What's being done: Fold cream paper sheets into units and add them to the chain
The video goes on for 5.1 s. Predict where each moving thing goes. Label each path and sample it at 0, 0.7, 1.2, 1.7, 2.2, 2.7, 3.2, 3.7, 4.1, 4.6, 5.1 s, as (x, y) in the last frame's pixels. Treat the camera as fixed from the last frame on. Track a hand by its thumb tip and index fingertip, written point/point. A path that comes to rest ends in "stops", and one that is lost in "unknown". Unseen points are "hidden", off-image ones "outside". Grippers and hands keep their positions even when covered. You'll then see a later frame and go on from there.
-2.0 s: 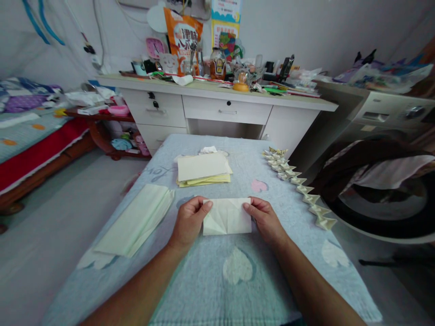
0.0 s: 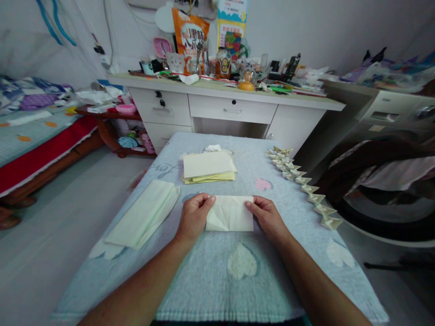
folded cream paper sheet: (230, 214) (229, 214) (229, 214) (229, 215) (230, 215) (227, 215) (227, 215) (228, 215) (229, 215) (228, 218) (234, 198)
left hand: (215, 198)/(214, 206) (215, 199)/(214, 207) (216, 199)/(215, 207) (216, 204)/(215, 206) (218, 207)/(223, 210) (222, 228)/(223, 210) (217, 230)/(223, 210) (213, 230)/(223, 211) (209, 232)/(224, 213) (219, 214)/(218, 193) (224, 207)/(218, 188)
right hand: (246, 203)/(245, 209) (245, 204)/(245, 210) (244, 205)/(250, 213) (243, 207)/(244, 198) (244, 210)/(237, 212) (227, 222)/(237, 211) (226, 225)/(237, 204) (248, 227)/(256, 198) (250, 215)/(242, 197) (238, 209)/(238, 206) (248, 196)/(250, 191)

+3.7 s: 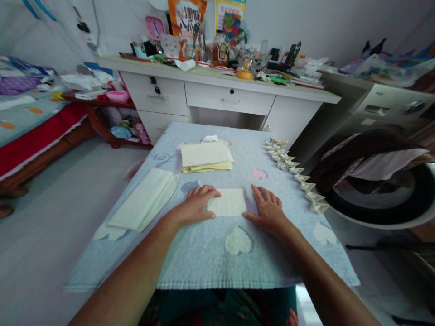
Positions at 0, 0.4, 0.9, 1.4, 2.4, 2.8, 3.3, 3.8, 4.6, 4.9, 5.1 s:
folded cream paper sheet: (226, 202) (226, 202) (226, 204) (232, 185) (228, 190) stops
left hand: (211, 215)/(220, 198) (207, 216)/(222, 200) (217, 200)/(216, 181) (222, 193)/(216, 176) (222, 195)/(219, 180) (210, 191)/(212, 176) (215, 202)/(219, 201) (218, 200)/(219, 201) (217, 199)/(217, 201) (216, 198)/(218, 199) (216, 199)/(223, 200)
right hand: (244, 212)/(252, 186) (246, 201)/(239, 185) (235, 196)/(235, 193) (245, 184)/(246, 179) (237, 211)/(228, 204) (233, 213)/(229, 210) (231, 210)/(231, 210) (232, 198)/(234, 206) stops

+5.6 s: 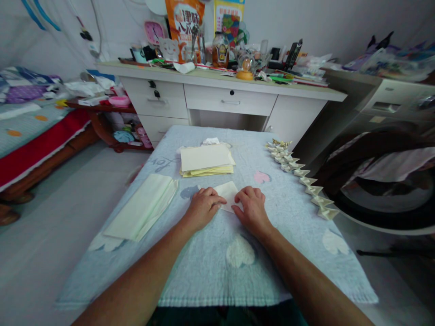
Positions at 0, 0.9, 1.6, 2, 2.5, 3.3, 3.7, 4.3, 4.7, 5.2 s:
folded cream paper sheet: (228, 197) (225, 196) (229, 198) (228, 199) (230, 198) (227, 194) (227, 197) (225, 205) (228, 208) (226, 210)
left hand: (219, 205)/(227, 204) (217, 204)/(218, 190) (216, 205)/(215, 180) (218, 207)/(216, 174) (221, 203)/(206, 171) (218, 193)/(215, 192) (219, 193)/(217, 192) (220, 195)/(220, 193) (221, 206)/(225, 201) (218, 213)/(226, 201)
right hand: (234, 206)/(235, 203) (223, 206)/(230, 203) (243, 216)/(247, 185) (234, 204)/(238, 194) (235, 200)/(234, 195) (234, 199)/(230, 189) (235, 199)/(235, 192) (235, 200)/(236, 188) (239, 202)/(238, 190) (238, 209)/(226, 206)

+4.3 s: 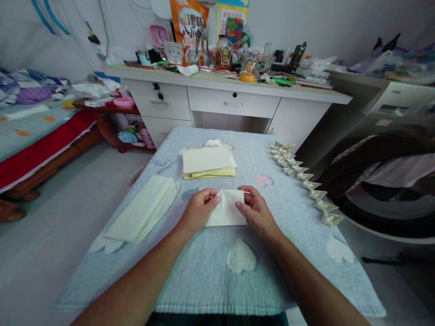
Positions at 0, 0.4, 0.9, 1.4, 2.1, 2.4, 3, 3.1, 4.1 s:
left hand: (222, 198)/(222, 196) (222, 209)/(226, 204) (219, 216)/(227, 204) (218, 213)/(223, 213) (217, 212)/(222, 215) (218, 213)/(223, 215) (220, 213)/(225, 217) (221, 213)/(225, 216) (224, 215)/(225, 217)
right hand: (236, 204)/(238, 192) (240, 206)/(240, 193) (239, 212)/(227, 210) (240, 213)/(229, 207) (238, 224)/(228, 220) (239, 225)/(228, 220) (239, 225)/(228, 220) (239, 225)/(228, 220) (237, 215)/(225, 204)

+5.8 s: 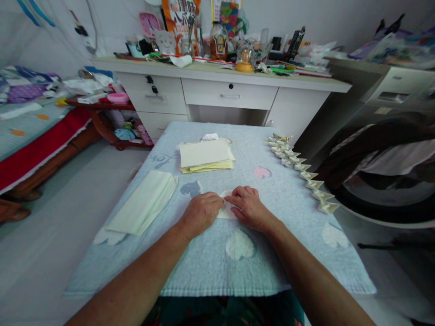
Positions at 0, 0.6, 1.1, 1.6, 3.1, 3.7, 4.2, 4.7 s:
left hand: (222, 207)/(224, 210) (221, 212)/(224, 213) (211, 212)/(224, 203) (208, 206)/(222, 195) (211, 217)/(217, 211) (221, 204)/(221, 207) (222, 203)/(228, 196) (221, 202)/(229, 195)
right hand: (233, 209)/(224, 200) (233, 211)/(222, 202) (232, 209)/(220, 199) (233, 209)/(219, 198) (223, 207)/(221, 193) (237, 199)/(237, 191) (236, 198)/(238, 192) (238, 195)/(241, 193)

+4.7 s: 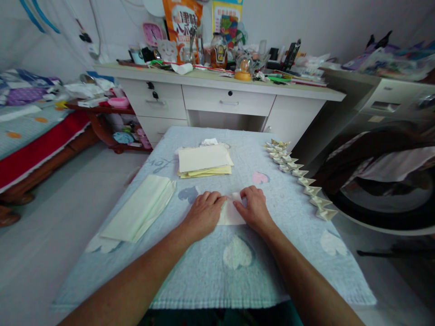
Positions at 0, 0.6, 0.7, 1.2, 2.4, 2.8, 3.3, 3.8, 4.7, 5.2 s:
right hand: (236, 201)/(240, 199) (236, 210)/(228, 205) (237, 211)/(227, 207) (238, 213)/(227, 210) (233, 212)/(227, 214) (232, 213)/(227, 215) (232, 214)/(227, 216) (234, 216)/(227, 217) (236, 213)/(229, 215) (245, 226)/(238, 225)

